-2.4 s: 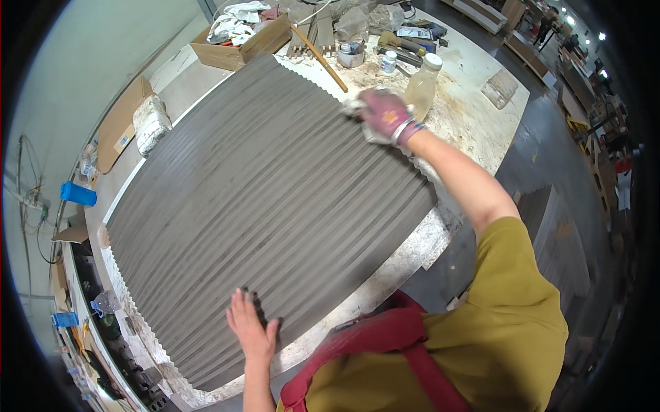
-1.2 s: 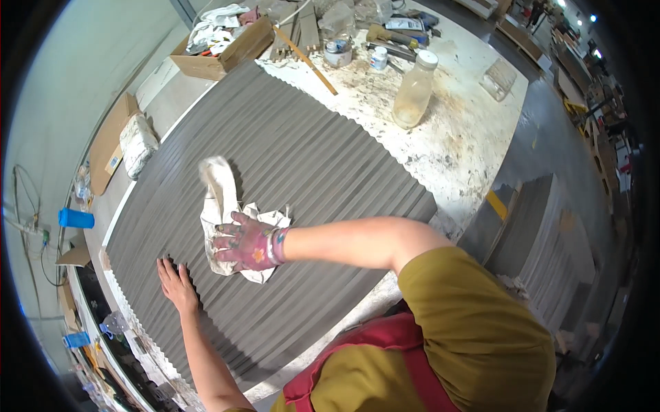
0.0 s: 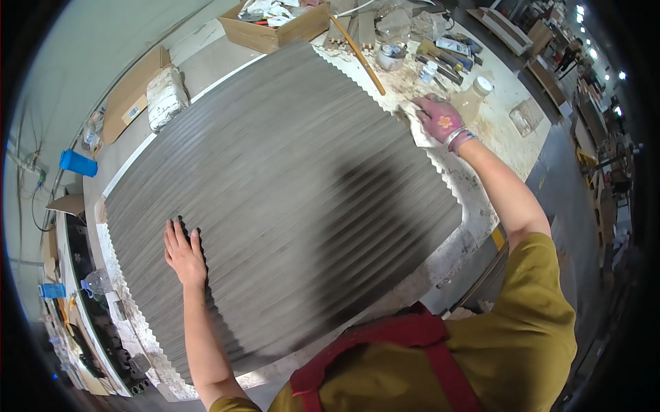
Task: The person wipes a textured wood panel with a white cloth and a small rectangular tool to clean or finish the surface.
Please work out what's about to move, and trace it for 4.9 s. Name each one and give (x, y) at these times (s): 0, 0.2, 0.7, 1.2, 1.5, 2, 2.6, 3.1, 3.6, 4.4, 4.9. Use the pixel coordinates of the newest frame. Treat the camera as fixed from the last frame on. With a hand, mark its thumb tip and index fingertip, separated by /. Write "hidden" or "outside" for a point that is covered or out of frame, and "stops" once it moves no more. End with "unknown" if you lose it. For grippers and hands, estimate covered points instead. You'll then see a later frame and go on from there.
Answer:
stained white cloth: (421, 126) (271, 145) (374, 92) (323, 97) (264, 138) (246, 136) (314, 104) (225, 133) (306, 61) (228, 77) (296, 41)
right hand: (405, 111)/(402, 105) (270, 172)/(256, 153) (359, 90)/(356, 84) (311, 123)/(307, 119) (258, 162)/(252, 157) (234, 156)/(229, 153) (305, 126)/(297, 113) (227, 160)/(222, 147) (293, 59)/(289, 60) (215, 89)/(210, 84) (295, 43)/(298, 42)

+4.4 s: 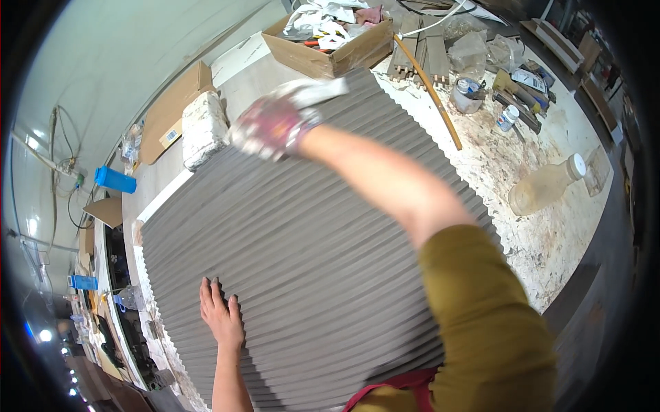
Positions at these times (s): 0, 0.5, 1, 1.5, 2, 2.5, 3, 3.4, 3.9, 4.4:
stained white cloth: (278, 111) (362, 68) (391, 79) (329, 256) (297, 119) (167, 195) (249, 150) (167, 196) (151, 255) (163, 283)
left hand: (233, 296)/(215, 278) (233, 299)/(214, 282) (235, 298)/(216, 281) (297, 232)/(295, 207) (324, 116)/(311, 102) (167, 200)/(165, 203) (260, 155)/(252, 140) (166, 196)/(162, 192) (152, 251)/(147, 244) (164, 287)/(159, 284)
right hand: (263, 127)/(257, 117) (362, 72)/(365, 69) (392, 65)/(384, 59) (362, 226)/(346, 211) (417, 211)/(414, 178) (413, 211)/(412, 179) (423, 211)/(419, 177) (424, 207)/(419, 174) unknown

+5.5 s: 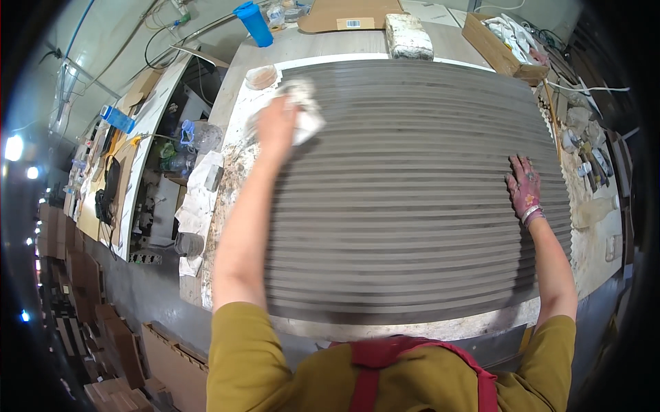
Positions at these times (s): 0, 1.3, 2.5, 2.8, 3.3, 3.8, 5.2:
stained white cloth: (296, 113) (395, 86) (384, 79) (286, 80) (361, 78) (362, 70) (351, 102)
left hand: (293, 109)/(286, 104) (400, 102)/(393, 87) (385, 77)/(378, 70) (300, 84)/(295, 83) (369, 76)/(358, 65) (366, 64)/(356, 56) (346, 102)/(343, 89)

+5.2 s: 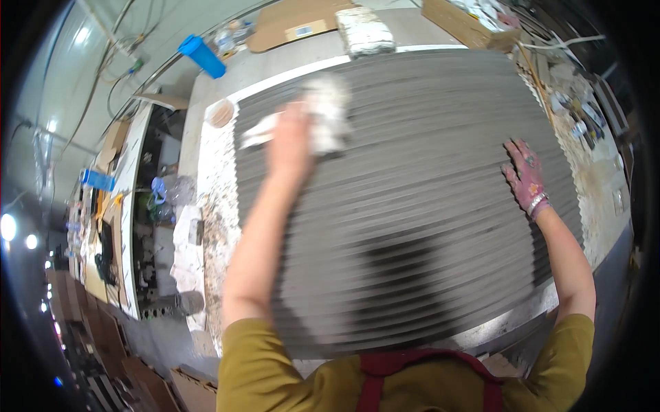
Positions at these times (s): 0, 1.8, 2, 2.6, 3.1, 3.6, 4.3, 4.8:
stained white cloth: (316, 122) (396, 214) (320, 214) (403, 255) stops
small grey rectangular sanding block: (196, 232) (196, 232) (196, 232) (201, 198) (207, 169) (233, 130) (251, 123) (278, 106)
left hand: (309, 125)/(303, 110) (389, 239)/(391, 211) (312, 235)/(307, 214) (193, 225)/(187, 219) (208, 180)/(197, 173) (229, 141)/(227, 127) (246, 134)/(245, 118) (273, 118)/(270, 102)

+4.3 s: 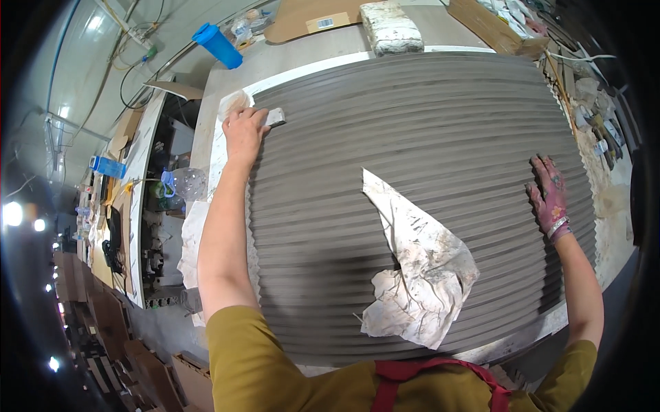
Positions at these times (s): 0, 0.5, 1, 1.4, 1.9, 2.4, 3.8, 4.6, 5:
stained white cloth: (421, 270) (421, 270) (421, 270) (421, 270) (421, 270) (421, 270) (421, 270) (424, 274) (314, 242)
small grey rectangular sanding block: (271, 117) (309, 99) (389, 76) (405, 76) (423, 59) (428, 64) (533, 230) (569, 247) (576, 230)
left hand: (266, 129)/(265, 111) (295, 113)/(292, 96) (361, 89)/(359, 70) (377, 86)/(375, 72) (402, 71)/(395, 59) (408, 74)/(404, 61) (511, 235)/(518, 227) (426, 281)/(423, 260) (287, 228)/(285, 214)
right hand: (534, 185)/(537, 159) (528, 187)/(535, 161) (526, 186)/(533, 159) (578, 223)/(583, 197) (578, 222)/(582, 197) (578, 222)/(581, 196) (546, 228)/(517, 210) (582, 248)/(570, 234) (586, 232)/(580, 218)

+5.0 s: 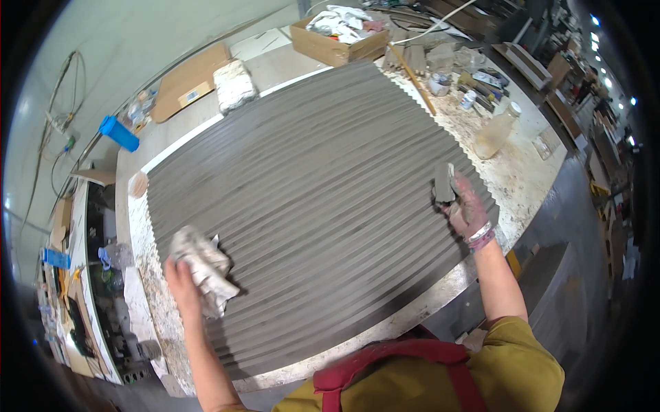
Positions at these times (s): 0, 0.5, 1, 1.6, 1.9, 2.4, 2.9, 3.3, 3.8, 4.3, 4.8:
stained white cloth: (204, 270) (216, 260) (213, 263) (208, 266) (212, 267) (214, 266) (213, 265) (215, 264) (215, 264) (216, 265) (216, 259)
small grey rectangular sanding block: (444, 183) (308, 113) (350, 94) (384, 82) (373, 79) (239, 135) (235, 131) (272, 104) (242, 117) (275, 100) (325, 89)
left hand: (183, 263)/(181, 255) (230, 262)/(205, 246) (223, 266)/(197, 249) (219, 272)/(195, 255) (224, 269)/(200, 253) (228, 266)/(203, 253) (228, 264)/(203, 250) (230, 265)/(205, 251) (229, 263)/(206, 248) (231, 263)/(206, 250) (232, 257)/(209, 245)
right hand: (455, 180)/(445, 171) (310, 116)/(309, 105) (354, 96)/(346, 88) (387, 86)/(382, 77) (376, 81)/(372, 72) (245, 134)/(239, 131) (241, 131)/(236, 127) (278, 105)/(272, 99) (245, 118)/(243, 114) (282, 103)/(279, 98) (322, 92)/(323, 84)

